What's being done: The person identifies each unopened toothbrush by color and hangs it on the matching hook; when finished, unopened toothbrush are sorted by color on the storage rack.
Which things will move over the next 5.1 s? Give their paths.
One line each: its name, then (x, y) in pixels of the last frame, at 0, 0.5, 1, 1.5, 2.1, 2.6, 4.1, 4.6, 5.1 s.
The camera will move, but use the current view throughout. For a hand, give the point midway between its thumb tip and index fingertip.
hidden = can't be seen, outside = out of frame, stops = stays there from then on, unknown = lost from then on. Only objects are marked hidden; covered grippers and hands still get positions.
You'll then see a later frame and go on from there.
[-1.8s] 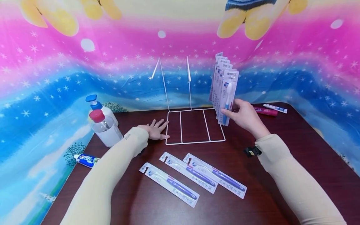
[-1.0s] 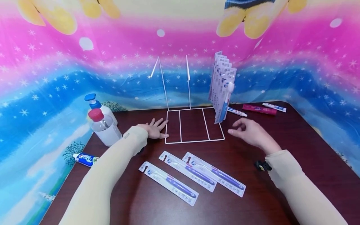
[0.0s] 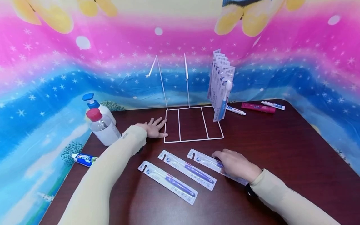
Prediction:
packaged purple toothbrush: (216, 165) (217, 164) (210, 143) (196, 107) (190, 96) (186, 83) (182, 77) stops
right hand: (213, 162) (215, 162) (212, 148) (196, 115) (189, 101) (184, 88) (181, 138) (182, 165) (191, 163)

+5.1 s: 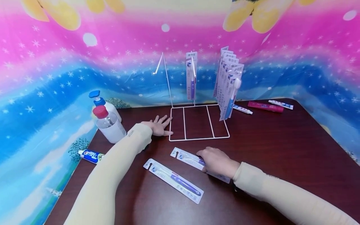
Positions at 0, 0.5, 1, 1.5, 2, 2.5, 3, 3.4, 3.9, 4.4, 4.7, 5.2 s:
packaged purple toothbrush: (199, 164) (199, 152) (202, 119) (200, 101) (198, 98) (196, 85) (193, 82) (193, 82) (194, 63) stops
packaged purple toothbrush: (173, 179) (173, 179) (173, 179) (173, 179) (173, 179) (173, 179) (173, 179) (173, 179) (173, 179) (173, 179) (179, 176) (182, 144)
right hand: (197, 163) (203, 153) (203, 127) (199, 109) (197, 105) (191, 91) (188, 90) (191, 89) (184, 125) (171, 180) (173, 174) (188, 148)

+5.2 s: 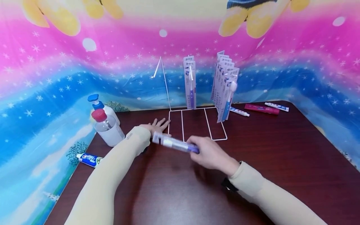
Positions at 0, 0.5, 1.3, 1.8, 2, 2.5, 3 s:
packaged purple toothbrush: (180, 146) (198, 109) (195, 101) (192, 92) stops
right hand: (186, 150) (195, 116) (192, 106) (187, 97) (188, 97) (188, 96) (193, 102)

